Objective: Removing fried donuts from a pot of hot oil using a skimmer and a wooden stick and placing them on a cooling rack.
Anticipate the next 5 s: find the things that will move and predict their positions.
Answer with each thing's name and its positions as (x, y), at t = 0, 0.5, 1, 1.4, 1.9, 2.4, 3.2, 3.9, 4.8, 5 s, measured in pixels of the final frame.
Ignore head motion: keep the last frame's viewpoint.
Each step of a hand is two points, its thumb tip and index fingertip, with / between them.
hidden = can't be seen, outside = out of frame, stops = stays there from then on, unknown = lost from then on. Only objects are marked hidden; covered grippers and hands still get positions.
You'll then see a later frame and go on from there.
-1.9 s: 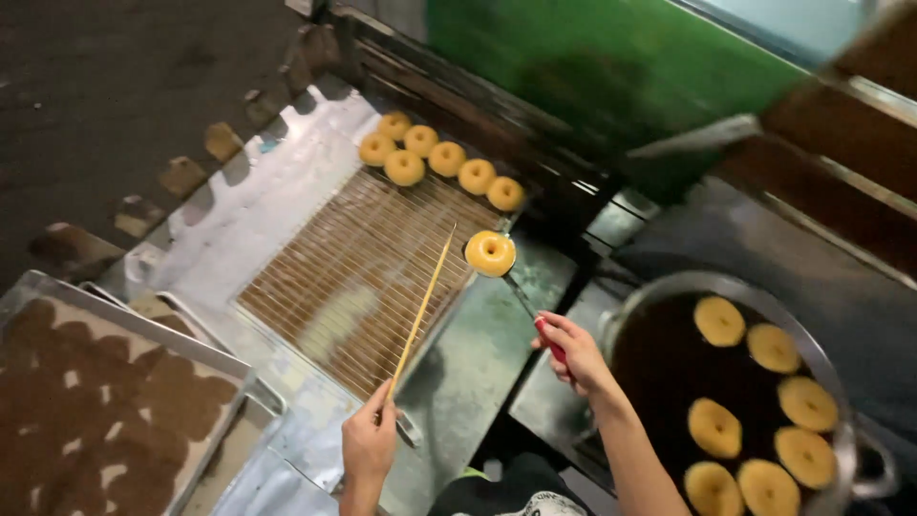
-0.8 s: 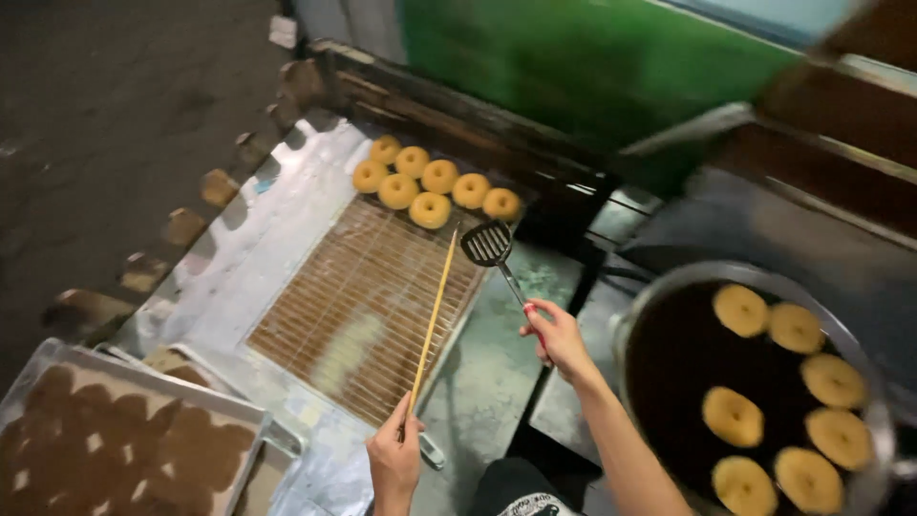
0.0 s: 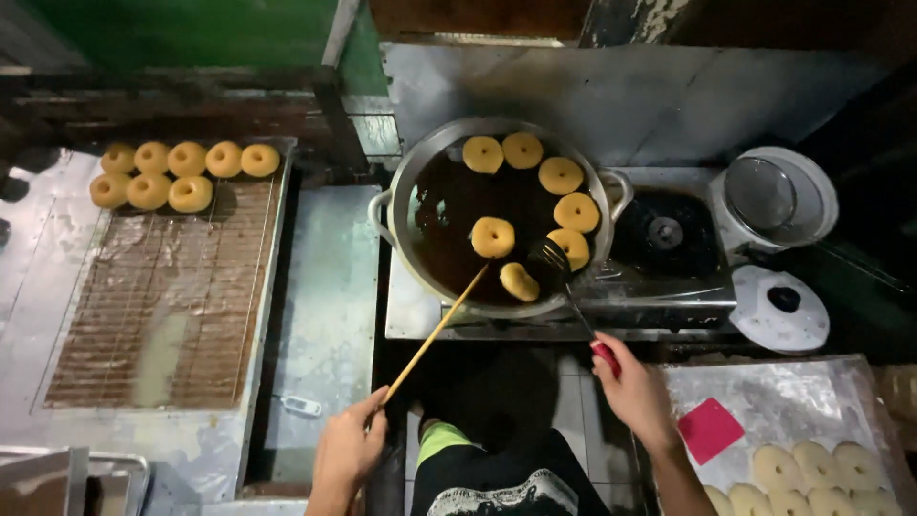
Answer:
black slotted skimmer with red handle: (575, 305) (525, 305) (448, 269) (301, 226) (275, 223) (441, 204) (577, 299) (477, 295) (319, 226) (310, 207)
long wooden stick: (434, 335) (400, 356) (318, 319) (222, 316) (201, 282) (338, 227) (465, 317) (374, 314) (202, 291) (204, 281)
golden fried donut: (519, 281) (469, 276) (410, 238) (273, 205) (229, 196) stops
golden fried donut: (567, 249) (567, 249) (567, 249) (567, 249) (567, 249) (567, 249) (537, 254) (437, 258) (283, 199) (273, 190)
left hand: (378, 414)/(388, 390) (356, 456)/(364, 426) (298, 420)/(303, 397) (220, 405)/(223, 385) (199, 368)/(199, 353) (304, 318)/(310, 299) (413, 388)/(422, 368) (342, 417)/(346, 392) (202, 381)/(198, 365) (203, 370)/(201, 354)
right hand: (598, 361)/(597, 336) (559, 344)/(550, 325) (485, 305)/(477, 290) (323, 240)/(321, 238) (293, 237)/(295, 236) (460, 250)/(461, 234) (594, 334)/(590, 318) (502, 335)/(500, 313) (338, 239)/(339, 238) (330, 213)/(333, 216)

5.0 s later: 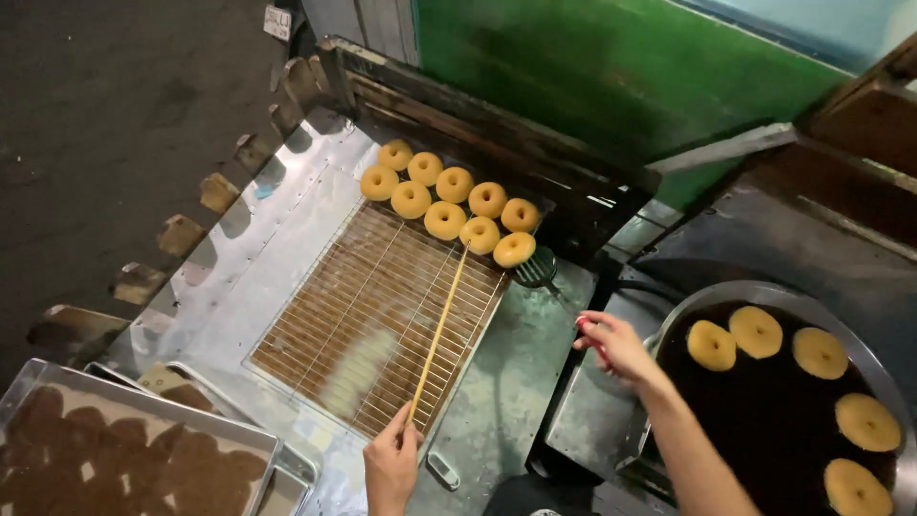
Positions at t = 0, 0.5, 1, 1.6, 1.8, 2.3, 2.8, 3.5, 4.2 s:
black slotted skimmer with red handle: (562, 300) (561, 289) (553, 281) (587, 272) (596, 262) (598, 269) (593, 289) (586, 294) (594, 306)
long wooden stick: (438, 330) (418, 338) (411, 341) (415, 336) (415, 338) (430, 336) (448, 345) (462, 356) (491, 327)
left hand: (410, 426)/(408, 402) (400, 426)/(395, 402) (397, 426)/(391, 405) (401, 431)/(395, 409) (401, 432)/(394, 410) (410, 429)/(406, 405) (425, 447)/(420, 422) (436, 437)/(438, 412) (457, 396)/(459, 375)
right hand: (585, 321)/(578, 318) (595, 305)/(583, 304) (582, 295)/(570, 293) (622, 270)/(613, 274) (631, 258)/(621, 260) (639, 273)/(626, 275) (627, 298)/(612, 298) (618, 306)/(604, 302) (626, 321)/(613, 318)

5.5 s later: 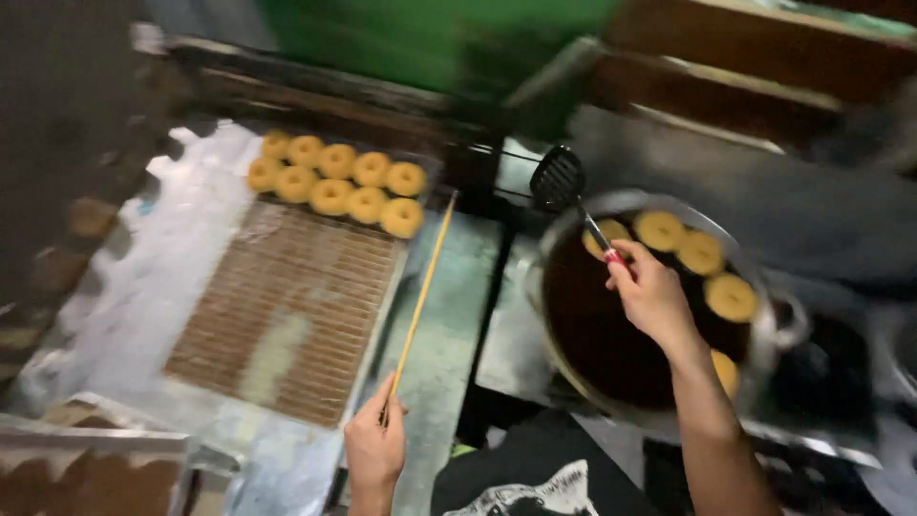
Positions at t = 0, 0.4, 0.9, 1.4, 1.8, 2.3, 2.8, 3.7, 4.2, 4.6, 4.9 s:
black slotted skimmer with red handle: (590, 226) (801, 427) (726, 425) (738, 426) (671, 413) (635, 406) (499, 334) (299, 257) (300, 254) (441, 244) (707, 308)
long wooden stick: (421, 301) (607, 392) (618, 435) (584, 448) (559, 450) (533, 419) (366, 359) (240, 293) (243, 290) (307, 287) (543, 302)
golden fried donut: (722, 374) (722, 374) (670, 387) (648, 387) (615, 364) (582, 348) (445, 293) (248, 214) stops
left hand: (392, 400)/(393, 375) (541, 454)/(544, 432) (570, 508)/(563, 485) outside/(533, 504) outside/(514, 512) outside/(493, 503) (368, 462)/(363, 437) (255, 354)/(248, 344) (258, 348)/(249, 339) (311, 371)/(303, 355) (491, 368)/(496, 351)
right hand: (612, 258)/(607, 251) (820, 501)/(822, 471) (757, 481)/(746, 455) (783, 499)/(772, 461) (708, 469)/(695, 442) (668, 455)/(656, 431) (536, 364)/(524, 355) (322, 270)/(320, 270) (320, 266)/(316, 268) (470, 291)/(468, 272) (702, 367)/(717, 345)

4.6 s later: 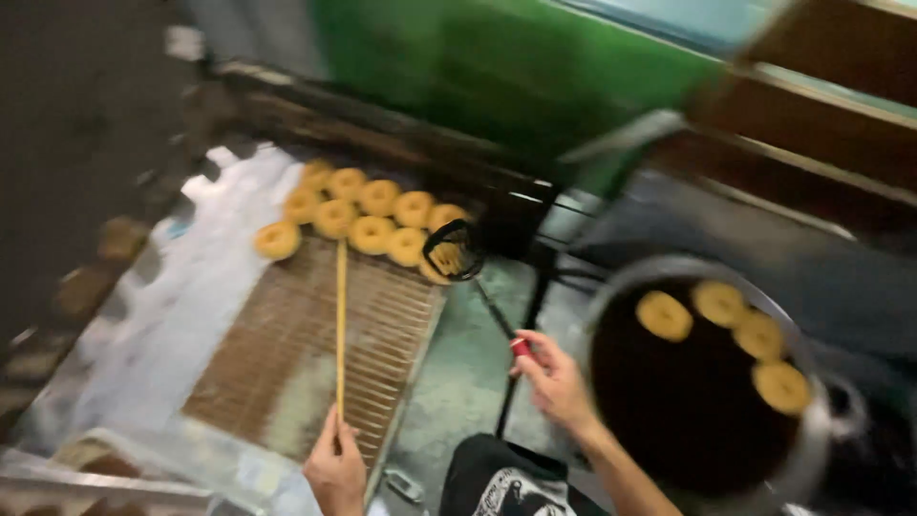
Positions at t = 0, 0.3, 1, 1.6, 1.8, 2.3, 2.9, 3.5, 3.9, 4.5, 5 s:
black slotted skimmer with red handle: (490, 304) (770, 396) (803, 471) (692, 479) (684, 478) (546, 387) (390, 333) (392, 327) (749, 362) (826, 451) (731, 461)
long wooden stick: (341, 333) (594, 373) (700, 448) (586, 430) (579, 423) (398, 405) (300, 387) (331, 382) (569, 345) (723, 448) (619, 453)
golden fried donut: (782, 386) (782, 386) (762, 399) (632, 421) (631, 419) (492, 331) (314, 255) stops
golden fried donut: (758, 334) (758, 334) (758, 334) (758, 334) (758, 334) (758, 334) (758, 334) (758, 334) (758, 334) (763, 383) (668, 387)
left hand: (341, 426)/(333, 407) (537, 442)/(542, 423) outside/(638, 489) outside/(550, 505) outside/(545, 500) (404, 513)/(398, 481) (315, 480)/(310, 457) (350, 485)/(339, 462) (526, 441)/(529, 415) (664, 514)/(661, 483) outside
right hand: (520, 359)/(516, 336) (763, 461)/(779, 437) outside/(812, 495) outside/(719, 515) outside/(716, 515) (590, 431)/(574, 415) (412, 354)/(406, 353) (420, 345)/(412, 342) (759, 417)/(758, 397) (821, 502)/(821, 478) (763, 511)/(741, 485)

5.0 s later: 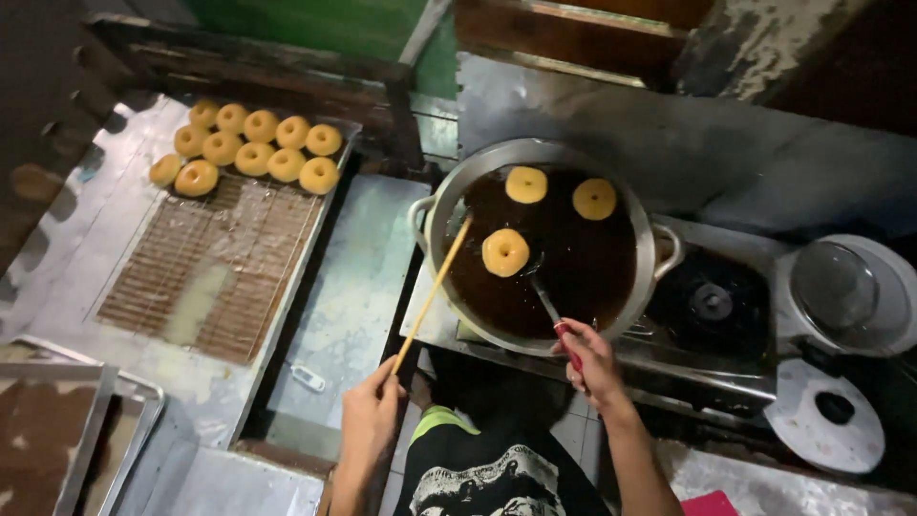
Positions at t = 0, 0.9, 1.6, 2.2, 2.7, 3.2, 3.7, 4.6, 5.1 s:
black slotted skimmer with red handle: (546, 301) (429, 261) (272, 234) (390, 186) (647, 264) (596, 284) (514, 308) (360, 250) (333, 246)
long wooden stick: (431, 295) (307, 266) (184, 289) (291, 224) (505, 261) (493, 288) (419, 285) (260, 274) (209, 260)
golden fried donut: (504, 252) (389, 224) (225, 191) stops
golden fried donut: (595, 198) (595, 198) (595, 198) (595, 198) (595, 198) (570, 231) (471, 268) (325, 226) (268, 192)
left hand: (393, 380)/(396, 359) (298, 355)/(301, 335) (189, 357)/(191, 348) (273, 304)/(278, 288) (442, 320)/(456, 310) (442, 357)/(449, 339) (387, 375)/(389, 352) (265, 363)/(265, 345) (211, 341)/(210, 328)
right hand: (567, 336)/(560, 323) (460, 297)/(454, 285) (294, 246)/(294, 249) (410, 227)/(413, 216) (638, 313)/(654, 298) (608, 318)/(605, 307) (541, 349)/(534, 333) (392, 273)/(388, 271) (358, 260)/(355, 264)

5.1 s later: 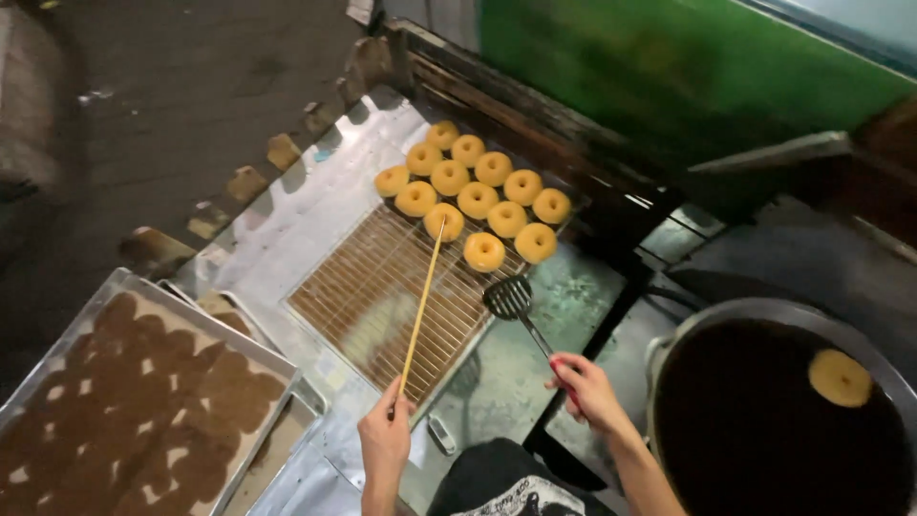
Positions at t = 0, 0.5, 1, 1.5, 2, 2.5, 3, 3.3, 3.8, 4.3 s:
black slotted skimmer with red handle: (534, 334) (573, 338) outside (840, 470) (760, 508) outside (567, 365) (546, 354) (552, 358) (574, 378)
long wooden stick: (421, 308) (506, 317) (714, 440) (712, 473) (646, 446) (624, 420) (455, 352) (410, 345) (461, 325) (481, 361)
golden fried donut: (840, 378) (840, 378) (840, 378) (795, 385) (700, 425) (690, 439) (532, 311) (507, 268) stops
left hand: (401, 398)/(398, 376) (476, 416)/(477, 390) (634, 512)/(645, 488) outside outside/(592, 511) outside/(573, 487) (437, 448)/(440, 423) (400, 431)/(394, 412) (435, 419)/(434, 394) (479, 420)/(458, 390)
right hand: (559, 364)/(550, 362) (600, 376)/(590, 363) outside outside/(844, 498) outside outside (591, 400)/(579, 395) (565, 386)/(557, 381) (573, 397)/(565, 388) (573, 436)/(586, 410)

